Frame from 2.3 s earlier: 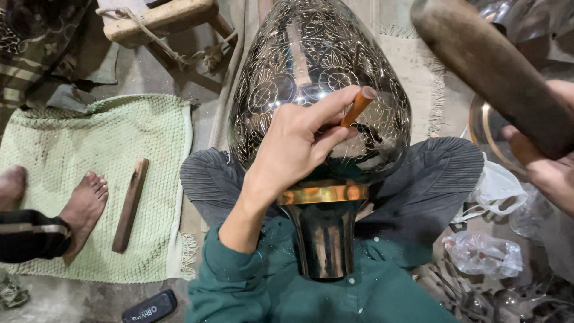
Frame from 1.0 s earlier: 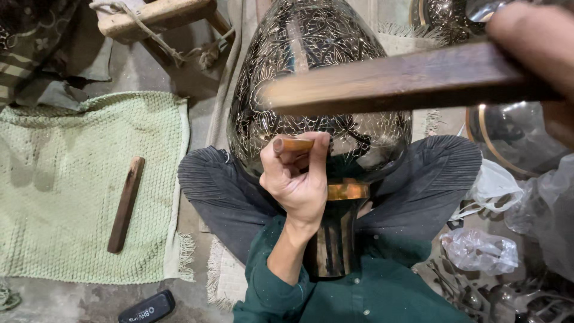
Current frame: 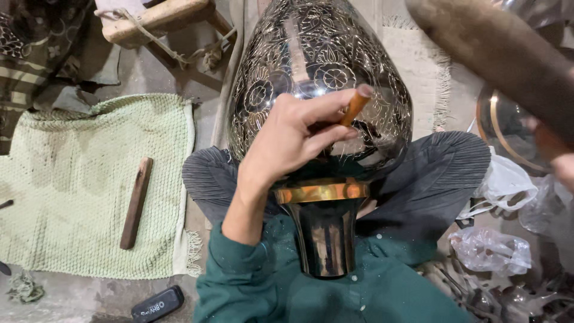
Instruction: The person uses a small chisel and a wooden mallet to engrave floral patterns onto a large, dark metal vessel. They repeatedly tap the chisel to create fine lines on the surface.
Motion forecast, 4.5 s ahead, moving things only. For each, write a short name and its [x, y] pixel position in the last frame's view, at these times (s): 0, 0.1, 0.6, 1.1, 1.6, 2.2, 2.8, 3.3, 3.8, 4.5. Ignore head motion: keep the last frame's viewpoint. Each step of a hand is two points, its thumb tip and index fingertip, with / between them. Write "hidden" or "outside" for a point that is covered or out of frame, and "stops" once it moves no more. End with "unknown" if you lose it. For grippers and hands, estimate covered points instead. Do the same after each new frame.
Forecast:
small orange-handled chisel: [354, 108] [362, 114] [345, 92] [354, 106] [338, 105] [304, 138] [336, 122] [325, 131] [307, 129] [312, 142]
flat wooden mallet stick: [507, 63] [484, 103] [466, 135] [467, 100] [469, 107] [423, 72] [445, 91] [436, 96] [444, 105] [430, 100]
left hand: [353, 131]/[365, 89] [358, 136]/[374, 96] [354, 123]/[357, 71] [353, 128]/[362, 79] [343, 124]/[338, 82] [326, 136]/[292, 120] [342, 133]/[338, 105] [340, 138]/[322, 115] [324, 136]/[307, 110] [329, 139]/[317, 133]
right hand: [527, 157]/[523, 111] [524, 165]/[520, 119] [502, 175]/[496, 140] [506, 143]/[507, 115] [517, 148]/[508, 112] [489, 116]/[494, 59] [515, 101]/[516, 48] [504, 119]/[500, 80] [508, 117]/[497, 85] [493, 97]/[473, 59]

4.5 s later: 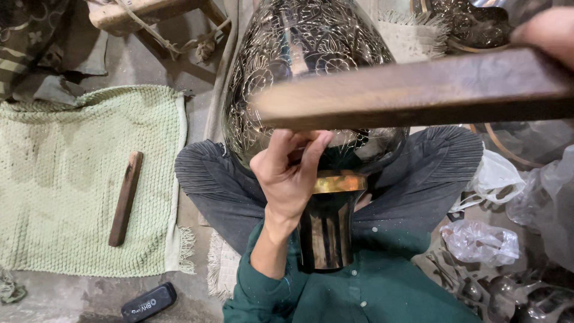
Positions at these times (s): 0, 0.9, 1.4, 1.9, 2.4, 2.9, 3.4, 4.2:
small orange-handled chisel: [307, 135] [344, 122] [366, 122] [391, 149] [392, 145] [302, 143] [311, 141] hidden
flat wooden mallet stick: [426, 92] [456, 115] [517, 125] [451, 176] [445, 179] [432, 141] [405, 104] [449, 143]
left hand: [324, 132]/[312, 126] [345, 131]/[345, 95] [356, 145]/[380, 103] [372, 158]/[414, 134] [374, 145]/[410, 128] [326, 142]/[298, 133] [330, 144]/[307, 131] [348, 150]/[352, 138]
right hand: [489, 88]/[470, 49] [470, 154]/[497, 123] [466, 170]/[497, 146] [456, 196]/[485, 185] [440, 203]/[464, 191] [469, 185]/[472, 141] [483, 123]/[472, 78] [477, 151]/[468, 109]

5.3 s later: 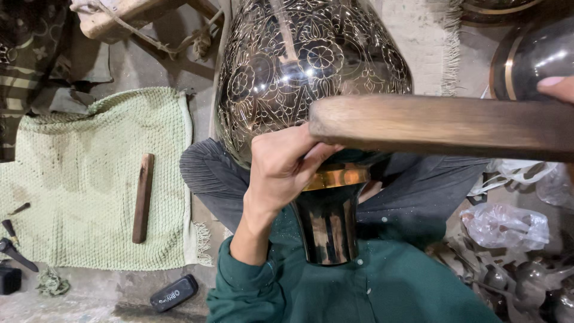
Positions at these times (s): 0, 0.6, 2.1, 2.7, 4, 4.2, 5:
small orange-handled chisel: hidden hidden hidden [333, 106] [297, 119] [302, 119] [328, 127]
flat wooden mallet stick: [453, 126] [451, 127] [446, 167] [436, 134] [417, 70] [418, 79] [435, 125]
left hand: [335, 142]/[336, 121] [339, 144]/[336, 131] [332, 156]/[334, 149] [333, 127]/[346, 83] [311, 126]/[302, 109] [315, 127]/[307, 107] [330, 141]/[339, 116]
right hand: [508, 135]/[497, 90] [511, 145]/[502, 103] [517, 169]/[510, 128] [459, 173]/[470, 138] [499, 82]/[459, 34] [523, 99]/[485, 43] [499, 166]/[496, 113]

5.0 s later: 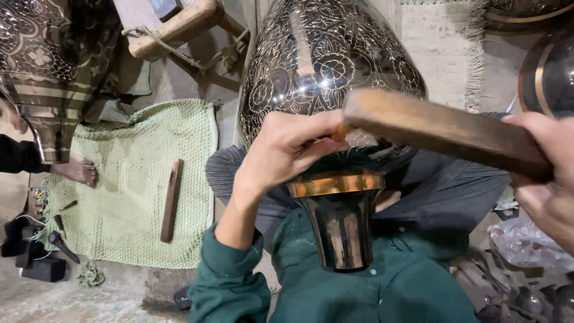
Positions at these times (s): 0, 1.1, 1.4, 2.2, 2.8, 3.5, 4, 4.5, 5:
small orange-handled chisel: [340, 132] [376, 162] [329, 84] [349, 107] [369, 106] [381, 126] [374, 108] [376, 119] [336, 103]
flat wooden mallet stick: [453, 135] [484, 201] [483, 168] [498, 162] [547, 129] [506, 151] [477, 160] [531, 137] [464, 65]
left hand: [342, 146]/[350, 121] [360, 165]/[382, 152] [344, 114]/[356, 78] [347, 129]/[354, 92] [361, 132]/[380, 85] [366, 144]/[396, 109] [368, 136]/[394, 94] [361, 141]/[389, 103] [339, 119]/[336, 78]
right hand: [522, 178]/[517, 122] [479, 198]/[495, 181] [463, 188]/[491, 171] [447, 194]/[461, 186] [482, 166]/[502, 168] [502, 176]/[529, 148] [478, 185]/[496, 149] [500, 152]/[514, 138] [514, 87]/[501, 36]

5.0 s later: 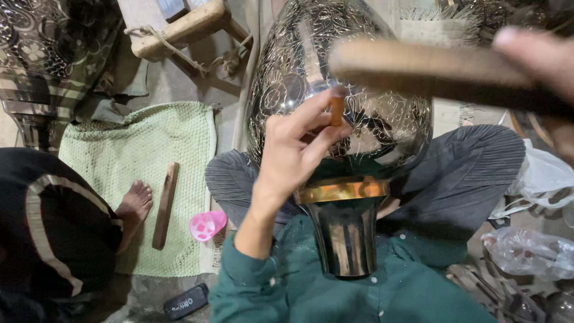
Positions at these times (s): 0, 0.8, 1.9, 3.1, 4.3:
small orange-handled chisel: [337, 109] [304, 125] [371, 114] [389, 158] [376, 142]
flat wooden mallet stick: [457, 76] [387, 47] [513, 86] [458, 183] [471, 159]
left hand: [341, 124]/[338, 86] [329, 130]/[298, 108] [364, 136]/[383, 98] [366, 167]/[405, 150] [363, 158]/[390, 131]
right hand: [504, 97]/[491, 50] [469, 62]/[433, 30] [491, 134]/[500, 90] [477, 194]/[497, 176] [489, 182]/[510, 150]

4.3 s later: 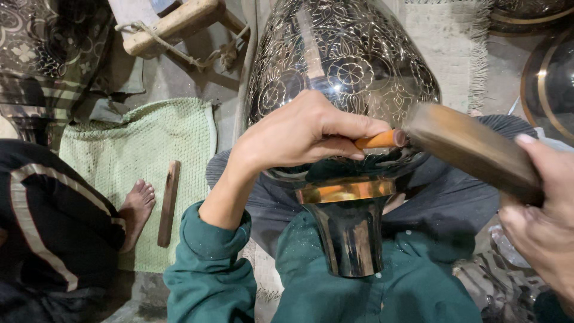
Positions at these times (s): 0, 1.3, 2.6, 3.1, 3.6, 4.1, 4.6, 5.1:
small orange-handled chisel: [378, 140] [386, 153] [240, 103] [226, 88] [226, 99] [227, 120] [325, 135] [363, 129]
flat wooden mallet stick: [480, 154] [483, 175] [457, 195] [433, 221] [433, 221] [433, 221] [444, 207] [461, 167]
large dark engraved metal vessel with brass collar: [342, 115] [342, 115] [342, 115] [342, 104] [337, 104] [336, 105] [332, 113] [332, 113]
left hand: [363, 158]/[392, 128] [373, 166]/[403, 143] [257, 112]/[248, 101] [235, 95]/[238, 93] [235, 105]/[236, 101] [235, 120]/[236, 111] [336, 148]/[335, 119] [358, 149]/[376, 104]
right hand: [498, 177]/[522, 143] [484, 191]/[518, 175] [434, 208]/[470, 179] [446, 99]/[432, 93] [433, 75]/[401, 75] [446, 127]/[447, 103] [429, 192]/[452, 172] [449, 187]/[474, 154]

